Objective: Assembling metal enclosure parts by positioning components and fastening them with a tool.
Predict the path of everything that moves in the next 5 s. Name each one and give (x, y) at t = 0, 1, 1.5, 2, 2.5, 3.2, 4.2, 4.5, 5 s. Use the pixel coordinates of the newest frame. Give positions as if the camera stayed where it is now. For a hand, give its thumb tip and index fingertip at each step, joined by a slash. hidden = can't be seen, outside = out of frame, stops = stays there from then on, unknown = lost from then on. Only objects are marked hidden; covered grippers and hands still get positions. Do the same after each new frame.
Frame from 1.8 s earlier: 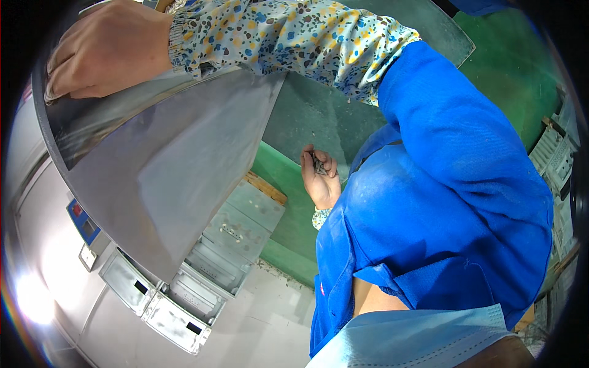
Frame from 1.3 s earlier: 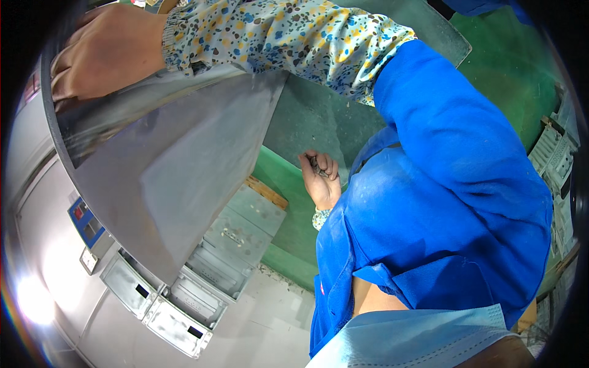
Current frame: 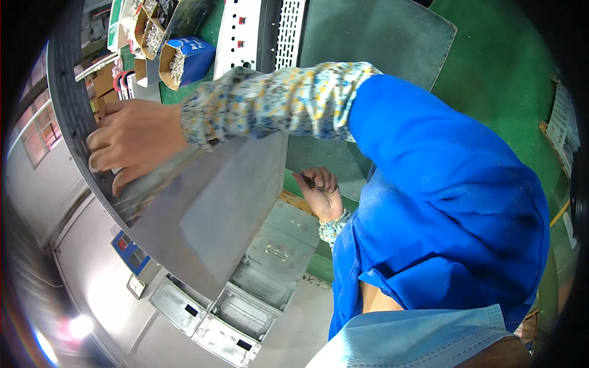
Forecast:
handful of small metal screws: (314, 184) (301, 177) (303, 172) (304, 171) (305, 171) (305, 170) hidden hidden (309, 169)
left hand: (293, 175)/(312, 177) (287, 169)/(293, 160) (289, 165)/(292, 152) unknown
right hand: (114, 186)/(103, 170) (85, 136)/(81, 130) (77, 140)/(73, 130) (89, 128)/(73, 135) (83, 133)/(75, 131) (94, 135)/(78, 142) (149, 149)/(148, 132) (291, 183)/(289, 170) (77, 76)/(70, 72)

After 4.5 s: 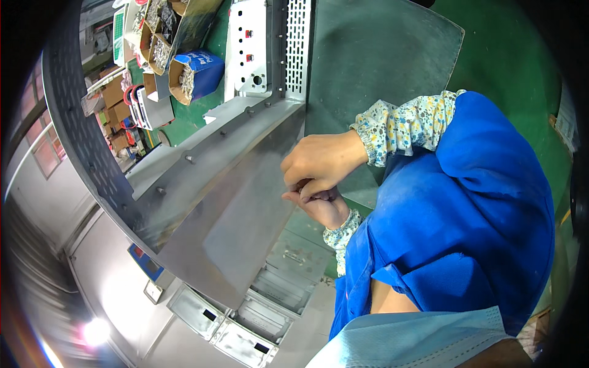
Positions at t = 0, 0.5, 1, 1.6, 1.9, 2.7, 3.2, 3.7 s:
left hand: (282, 200)/(295, 177) (310, 170)/(314, 162) (310, 169)/(314, 159) (308, 170)/(312, 159) (307, 168)/(317, 163) (300, 170)/(311, 160) (312, 169)/(314, 156) (309, 166)/(315, 154)
right hand: (307, 196)/(305, 184) (88, 107)/(80, 103) (79, 117)/(71, 111) (80, 118)/(78, 102) (90, 111)/(95, 80) (175, 63)/(178, 56) unknown

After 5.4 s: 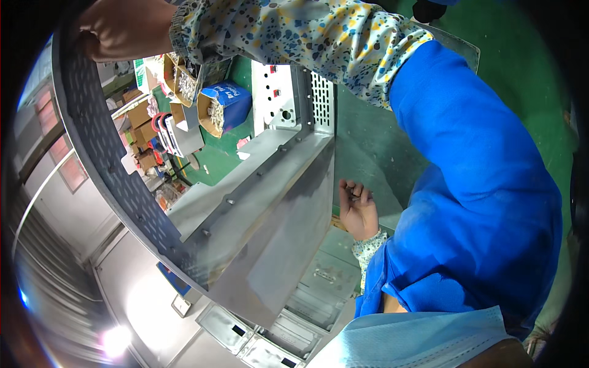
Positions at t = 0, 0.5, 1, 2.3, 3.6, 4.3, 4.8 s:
handful of small metal screws: (353, 197) (358, 203) (351, 200) (348, 197) (351, 199) (353, 194) (373, 203)
left hand: (341, 190)/(341, 181) (346, 194)/(344, 186) (339, 197)/(340, 189) (333, 194)/(339, 186) (334, 197)/(345, 185) (339, 193)/(345, 181) (352, 193)/(362, 188)
right hand: (90, 26)/(92, 28) (83, 36)/(89, 35) (141, 75)/(145, 63) outside (124, 3)/outside (208, 24)/(216, 21) (360, 195)/(355, 184)

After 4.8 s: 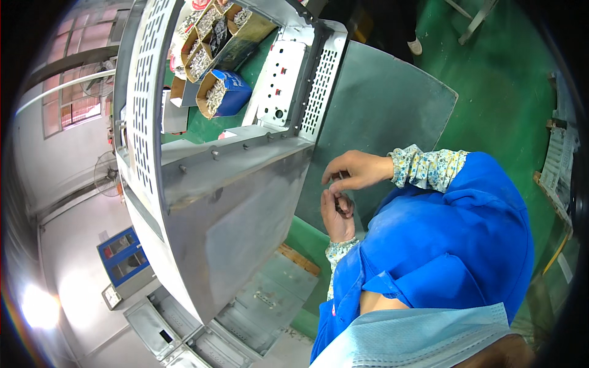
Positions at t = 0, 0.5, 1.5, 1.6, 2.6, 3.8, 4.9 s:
handful of small metal screws: (342, 206) (352, 221) (357, 212) (357, 211) (347, 206) stops
left hand: (324, 193)/(335, 190) (331, 206)/(346, 209) (347, 202)/(347, 196) (346, 202)/(347, 196) (339, 196)/(340, 191) stops
right hand: (335, 190)/(331, 183) (349, 216)/(339, 207) (339, 32)/(337, 31) (338, 30)/(336, 30) (344, 36)/(342, 36) (342, 36)/(344, 33) (343, 36)/(346, 32)

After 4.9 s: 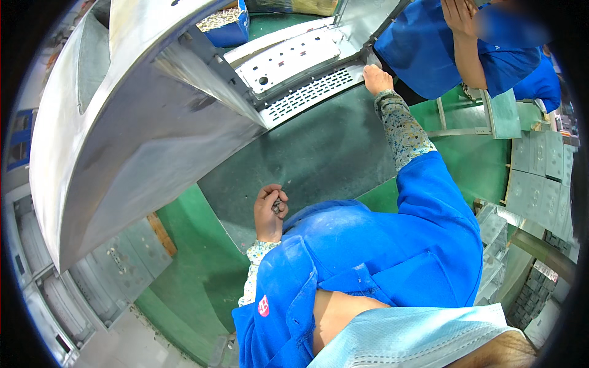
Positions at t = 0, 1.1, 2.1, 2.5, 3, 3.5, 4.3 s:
large gray metal enclosure: (189, 97) (189, 97) (189, 97) (189, 97) (194, 100) (259, 149) (225, 169)
handful of small metal screws: (277, 204) (277, 206) (195, 278) (184, 269) (144, 208) (148, 132) hidden
left hand: (275, 192)/(278, 187) (270, 198)/(275, 192) (188, 276)/(185, 274) (176, 265)/(175, 261) (136, 199)/(138, 193) (147, 121)/(150, 120) (137, 132)/(146, 139)
right hand: (364, 73)/(367, 73) (332, 112)/(332, 106) (212, 265)/(210, 262) (167, 221)/(162, 209) (154, 214)/(155, 208) (211, 238)/(230, 237) (165, 249)/(181, 249)

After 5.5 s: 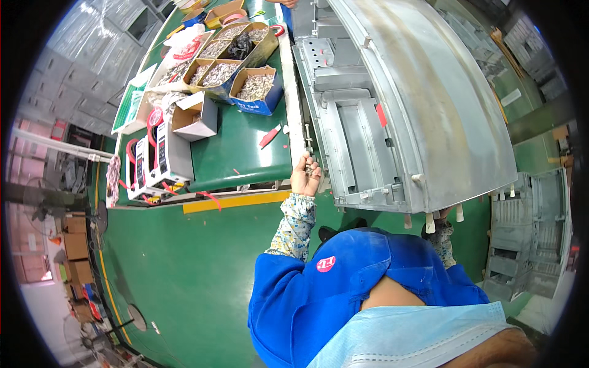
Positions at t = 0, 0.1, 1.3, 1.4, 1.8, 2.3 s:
large gray metal enclosure: (405, 115) (406, 115) (407, 127) (405, 133) (410, 121) (408, 108)
left hand: (300, 155)/(306, 152) (299, 156)/(305, 153) (263, 84)/(271, 83) (287, 125)/(298, 120) (356, 203)/(355, 189) (363, 192)/(353, 190)
right hand: (447, 195)/(451, 187) (443, 196)/(451, 188) (417, 182)/(424, 170) (426, 209)/(432, 196) (446, 196)/(445, 182) (448, 189)/(437, 190)

